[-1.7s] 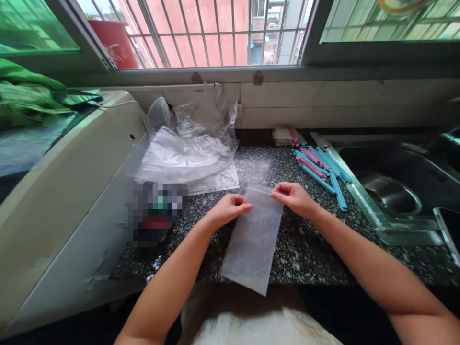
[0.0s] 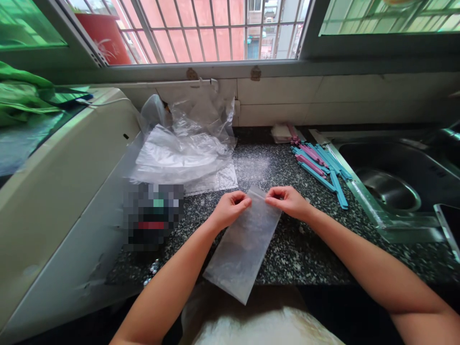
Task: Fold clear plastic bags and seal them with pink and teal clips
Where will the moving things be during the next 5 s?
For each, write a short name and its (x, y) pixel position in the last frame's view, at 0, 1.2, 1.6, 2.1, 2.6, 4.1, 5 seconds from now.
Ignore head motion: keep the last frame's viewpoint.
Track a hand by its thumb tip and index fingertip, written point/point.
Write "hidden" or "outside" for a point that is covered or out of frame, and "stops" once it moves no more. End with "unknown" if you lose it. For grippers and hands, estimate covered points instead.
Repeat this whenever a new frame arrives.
small frosted zip bag: (244, 246) (245, 232) (245, 230) (246, 227) (242, 227) (242, 236) (242, 237)
long teal sealing clip: (317, 176) (317, 176) (317, 176) (317, 176) (311, 176) (253, 196) (252, 199)
left hand: (252, 201)/(244, 208) (248, 194)/(244, 199) (248, 193)/(242, 199) (246, 192)/(242, 199) (244, 193)/(241, 198) (237, 183)/(243, 197) (235, 182)/(235, 202)
right hand: (265, 200)/(269, 205) (269, 194)/(273, 198) (269, 192)/(271, 196) (325, 178)/(327, 179) (319, 183)/(322, 186) (269, 200)/(269, 199) (266, 206)/(267, 207)

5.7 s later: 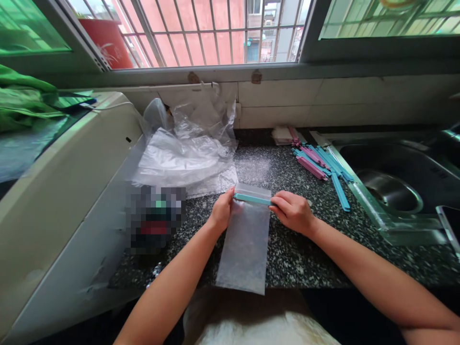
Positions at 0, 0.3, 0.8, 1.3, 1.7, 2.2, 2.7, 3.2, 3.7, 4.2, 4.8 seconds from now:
small frosted zip bag: (246, 239) (244, 236) (242, 235) (242, 237) (243, 236) (248, 228) (245, 234) (248, 233) (248, 232) (249, 230) (250, 228)
long teal sealing clip: (254, 200) (257, 195) (250, 193) (251, 193) (250, 194) (252, 191) (263, 177) (253, 193) stops
left hand: (237, 185)/(241, 195) (238, 184)/(237, 199) (236, 184)/(230, 195) (232, 183)/(229, 191) (237, 185)/(232, 195) (245, 194)/(240, 197) (248, 199)/(248, 195) (251, 197)/(246, 199) (249, 197)/(245, 198) (246, 195)/(242, 195) (247, 195)/(242, 196)
right hand: (271, 205)/(270, 204) (275, 201)/(273, 200) (282, 199)/(281, 196) (288, 198)/(286, 194) (277, 202)/(278, 198) (277, 198)/(277, 197) (284, 189)/(286, 189) (276, 200)/(277, 199) (276, 201)/(276, 199) (280, 198)/(280, 193) (282, 197)/(279, 193)

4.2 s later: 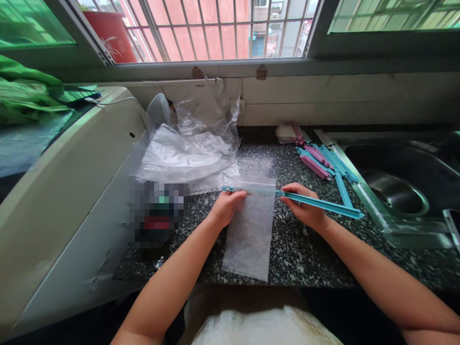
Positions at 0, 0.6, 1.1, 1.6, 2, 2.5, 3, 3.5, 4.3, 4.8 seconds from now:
small frosted zip bag: (250, 228) (251, 226) (253, 228) (253, 230) (254, 230) (254, 231) (254, 239) (254, 238) (265, 212) (256, 234)
long teal sealing clip: (252, 192) (251, 191) (253, 192) (253, 191) (252, 192) (252, 192) (258, 201) (261, 199) (274, 181) (259, 197)
left hand: (248, 194)/(244, 193) (249, 193)/(243, 194) (250, 194)/(246, 192) (251, 196)/(248, 194) (252, 198)/(248, 196) (247, 191)/(245, 200) (257, 200)/(246, 210) (252, 195)/(244, 204) (266, 215)/(249, 221) (256, 198)/(253, 201)
right hand: (282, 197)/(282, 192) (284, 197)/(281, 192) (285, 197)/(284, 193) (283, 198)/(277, 193) (281, 197)/(274, 193) (280, 198)/(273, 194) (273, 207)/(274, 206) (273, 204)/(279, 208) (288, 188)/(290, 189) (273, 200)/(275, 199)

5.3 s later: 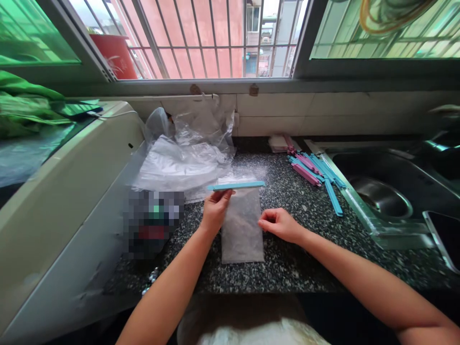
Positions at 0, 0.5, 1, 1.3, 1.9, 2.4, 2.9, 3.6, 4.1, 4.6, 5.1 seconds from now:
small frosted zip bag: (241, 220) (245, 234) (260, 189) (281, 156) (276, 144) stops
long teal sealing clip: (237, 186) (257, 196) (279, 161) (300, 137) (295, 141) stops
crinkled clear plastic bag: hidden hidden hidden hidden hidden hidden (212, 169) (240, 172) (246, 210) (247, 235) (247, 263)
left hand: (234, 190)/(231, 192) (256, 198)/(252, 201) (280, 161)/(277, 164) (272, 156)/(268, 155) (269, 154)/(265, 150) (264, 169)/(264, 171) (213, 170)/(214, 167) (237, 170)/(237, 168) (245, 233)/(243, 220) (224, 238)/(224, 245) (220, 275)/(220, 287)
right hand: (257, 223)/(262, 228) (276, 204)/(275, 200) (294, 174)/(293, 174) (307, 150)/(309, 150) (297, 147)/(301, 148) (276, 148)/(277, 149) (225, 164)/(226, 160) (251, 169)/(249, 171) (267, 229)/(270, 231) (276, 255)/(280, 258) (243, 222)/(247, 223)

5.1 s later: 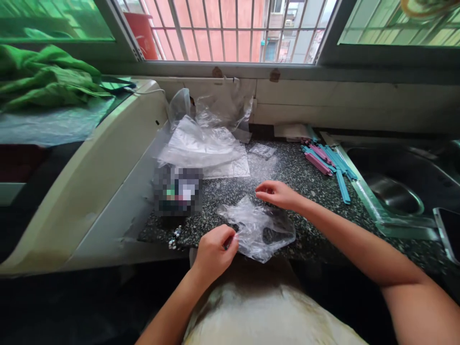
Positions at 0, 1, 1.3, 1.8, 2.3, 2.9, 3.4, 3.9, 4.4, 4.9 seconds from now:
crinkled clear plastic bag: (257, 229) (285, 219) (288, 209) (285, 201) (257, 210) (253, 212) (251, 221) (254, 227) stops
left hand: (234, 235)/(233, 244) (267, 229)/(258, 226) (253, 193)/(245, 199) (253, 197)/(256, 195) (229, 203)/(228, 204) (250, 238)/(252, 235) (241, 257)/(244, 253) (236, 250)/(243, 246) (235, 252)/(241, 244) (231, 253)/(240, 248)
right hand: (256, 196)/(259, 198) (276, 174)/(277, 177) (278, 165)/(279, 168) (277, 162)/(278, 165) (279, 164)/(279, 168) (289, 224)/(287, 226) (302, 201)/(301, 204) (267, 200)/(271, 201) (260, 198)/(266, 206) (263, 196)/(267, 196)

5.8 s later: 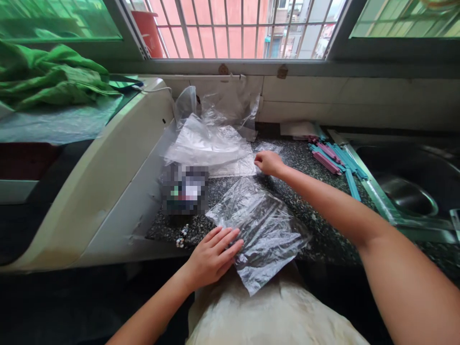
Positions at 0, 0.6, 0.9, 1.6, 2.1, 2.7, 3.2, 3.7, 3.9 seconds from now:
crinkled clear plastic bag: (257, 231) (258, 221) (262, 229) (259, 231) (279, 236) (261, 237) (275, 239) (258, 213) (257, 212)
left hand: (233, 258)/(242, 247) (233, 251)/(242, 246) (237, 262)/(248, 257) (223, 248)/(234, 244) (249, 275)/(258, 267) (246, 277)/(255, 270) (245, 261)/(252, 247) (240, 245)/(244, 252) (244, 238)/(239, 236)
right hand: (256, 164)/(254, 166) (303, 255)/(307, 246) (294, 230)/(300, 220) (301, 225)/(296, 227) (351, 254)/(346, 259) (312, 251)/(303, 252) (319, 250)/(312, 249) (272, 195)/(284, 200) (267, 190)/(278, 196)

